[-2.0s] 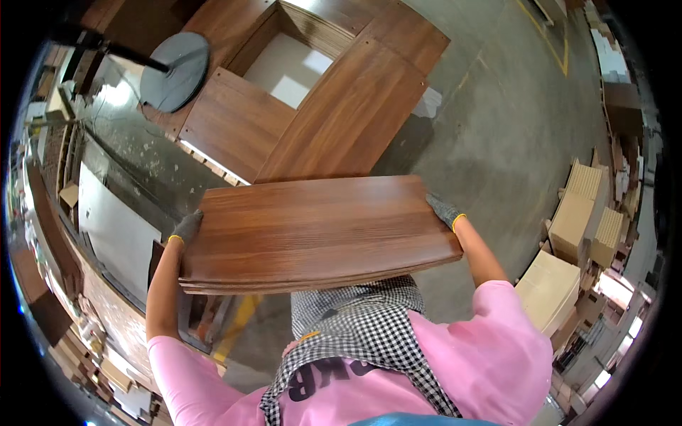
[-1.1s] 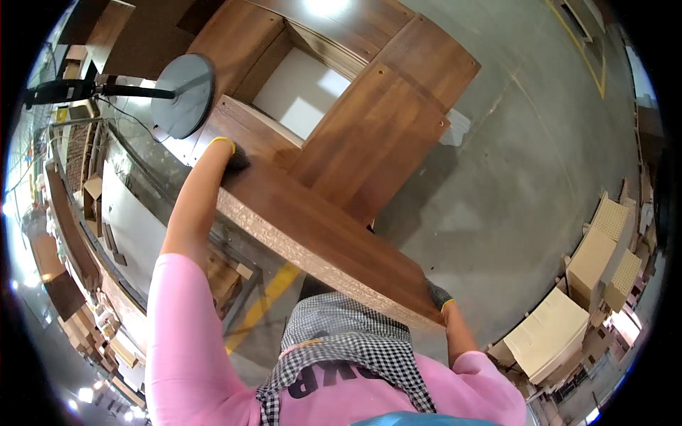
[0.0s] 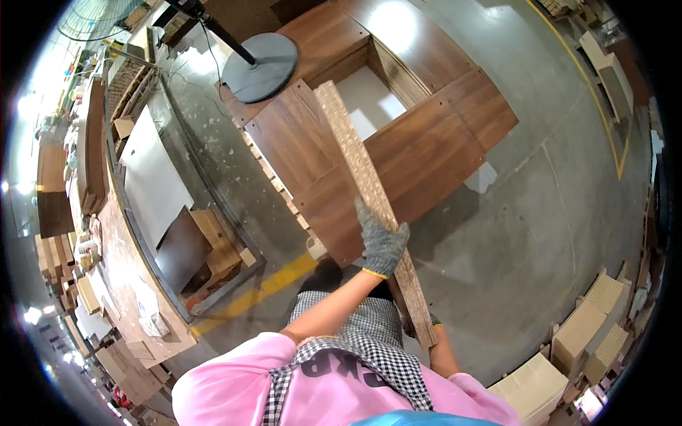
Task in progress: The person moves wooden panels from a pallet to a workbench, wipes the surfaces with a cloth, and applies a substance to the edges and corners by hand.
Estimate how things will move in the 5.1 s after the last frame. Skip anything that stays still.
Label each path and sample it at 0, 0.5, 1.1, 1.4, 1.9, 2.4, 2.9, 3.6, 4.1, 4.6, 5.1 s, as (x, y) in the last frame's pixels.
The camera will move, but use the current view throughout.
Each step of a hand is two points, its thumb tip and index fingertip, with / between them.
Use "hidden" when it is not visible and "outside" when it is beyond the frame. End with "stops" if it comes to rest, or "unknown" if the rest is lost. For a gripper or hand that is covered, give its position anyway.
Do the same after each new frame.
stack of brown wood-grain panels: (378, 211) (373, 208) (353, 198) (356, 190) (359, 187) (392, 191) (383, 191) (390, 187) (385, 185) (394, 188) (404, 173)
left hand: (403, 226)/(357, 201) (420, 223)/(399, 186) (410, 212)/(415, 196) (403, 218)/(405, 197) (329, 133)/(321, 139) (390, 138)/(380, 131) (278, 225)/(279, 226) (304, 215)/(299, 208) (303, 193)/(303, 192) (304, 194)/(306, 197) (366, 156)/(358, 148)
right hand: (416, 308)/(407, 316) (380, 318)/(372, 319) (333, 286)/(327, 284) (315, 288)/(310, 286) (367, 267)/(384, 263) (347, 268)/(358, 269) (360, 264)/(369, 262) (376, 247)/(381, 246) (363, 250)/(361, 247) (381, 256)/(380, 255) (445, 222)/(442, 224)

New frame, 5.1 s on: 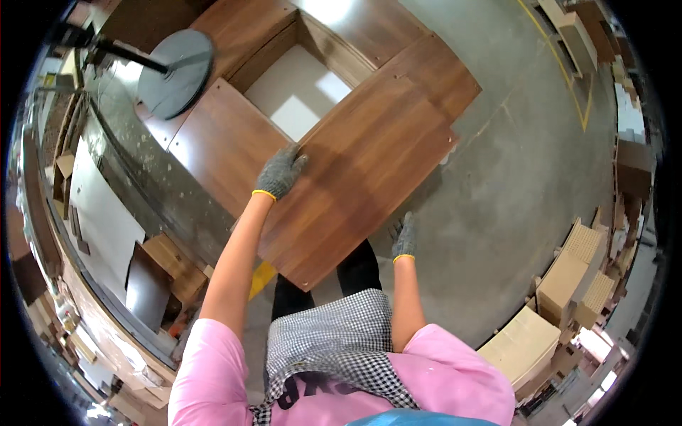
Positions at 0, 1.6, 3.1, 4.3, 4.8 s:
stack of brown wood-grain panels: (355, 173) (343, 170) (333, 193) (336, 184) (337, 173)
left hand: (305, 162)/(296, 151) (234, 245)/(242, 241) (307, 274)/(306, 266) (302, 279)/(304, 265) (274, 311)/(279, 306)
right hand: (409, 214)/(406, 214) (390, 79)/(390, 78) (237, 206)/(253, 191) (236, 194)/(255, 179) (388, 252)/(389, 243)

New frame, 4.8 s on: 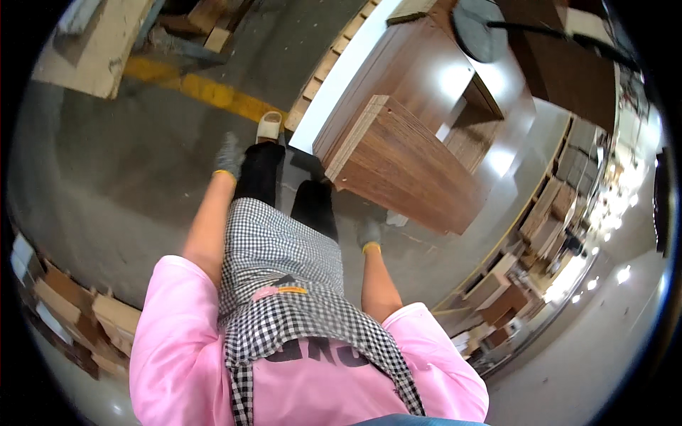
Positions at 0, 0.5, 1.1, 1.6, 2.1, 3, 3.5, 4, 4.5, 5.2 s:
stack of brown wood-grain panels: (410, 170) (410, 170) (410, 170) (410, 170) (410, 170) (405, 175) (403, 172) (402, 172) (424, 177) (425, 187)
left hand: (243, 140)/(245, 142) (192, 172)/(198, 175) (247, 202)/(247, 196) (201, 192)/(202, 182) (280, 155)/(290, 154) (321, 169)/(314, 158) (317, 171)/(308, 162) (330, 173)/(321, 159) (408, 121)/(403, 106) (469, 169)/(466, 158)
right hand: (357, 227)/(360, 223) (330, 253)/(331, 241) unknown

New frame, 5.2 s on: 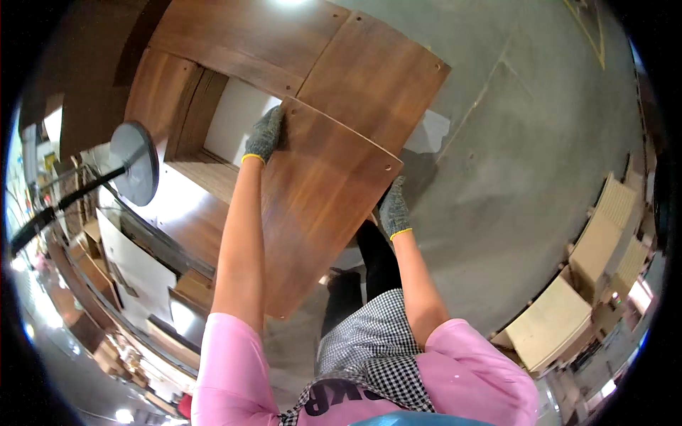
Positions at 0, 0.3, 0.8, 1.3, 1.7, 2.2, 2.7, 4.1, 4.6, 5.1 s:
stack of brown wood-grain panels: (314, 202) (318, 194) (305, 206) (311, 201) (308, 202) (311, 201) (308, 200) (293, 217) (286, 238) (293, 237)
left hand: (275, 115)/(271, 109) (277, 116)/(278, 110) (266, 133)/(270, 112) (268, 130)/(272, 113) (268, 142)/(270, 115) (279, 127)/(275, 126) (274, 131)/(271, 127) (231, 306)/(225, 310) (220, 286)/(237, 274) (229, 277)/(248, 274)
right hand: (398, 179)/(381, 172) (371, 196)/(376, 183) (370, 186)/(375, 177) (371, 179)/(385, 170) (317, 107)/(317, 98) (308, 115)/(302, 111) (302, 110)/(301, 107) (323, 91)/(322, 86) (337, 56)/(343, 50) (336, 52)/(340, 47)

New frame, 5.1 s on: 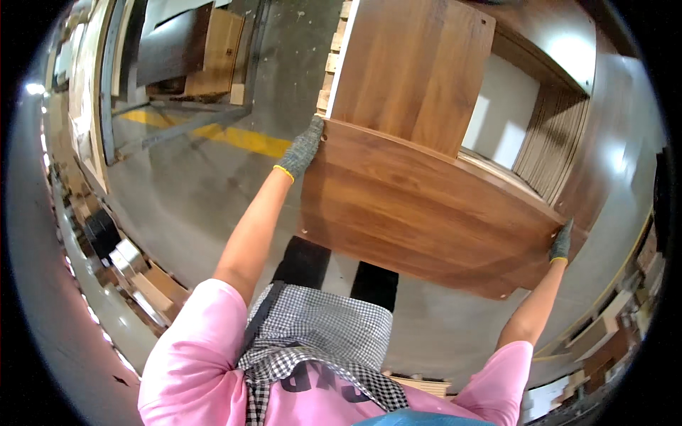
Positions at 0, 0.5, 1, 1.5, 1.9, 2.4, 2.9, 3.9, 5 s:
stack of brown wood-grain panels: (426, 213) (383, 209) (384, 209) (403, 213) (410, 208) (407, 206) (440, 208) stops
left hand: (320, 119)/(322, 136) (299, 204)/(302, 197) (318, 217)/(333, 209) (315, 218)/(334, 206) (315, 222)/(334, 208) (313, 213)/(334, 206) (227, 218)/(225, 214) (224, 266)/(221, 253) (184, 234)/(195, 232)
right hand: (571, 224)/(570, 218) (437, 197)/(445, 177) (348, 113)/(359, 106) (351, 116)/(368, 112) (337, 95)/(360, 108) (342, 99)/(360, 87) (320, 315)/(328, 310) (310, 330)/(314, 326) (305, 277)/(311, 265)

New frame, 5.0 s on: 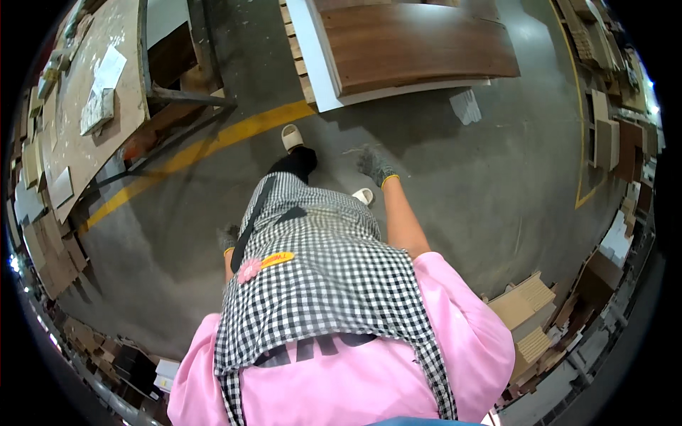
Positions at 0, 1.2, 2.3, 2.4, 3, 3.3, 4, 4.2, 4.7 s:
left hand: (215, 224)/(226, 219) (226, 256)/(243, 249) (176, 85)/(176, 74) (177, 70)/(176, 57) outside outside unknown
right hand: (364, 149)/(360, 146) (385, 82)/(372, 78) (326, 75)/(328, 75) (323, 69)/(325, 69) outside outside outside outside unknown

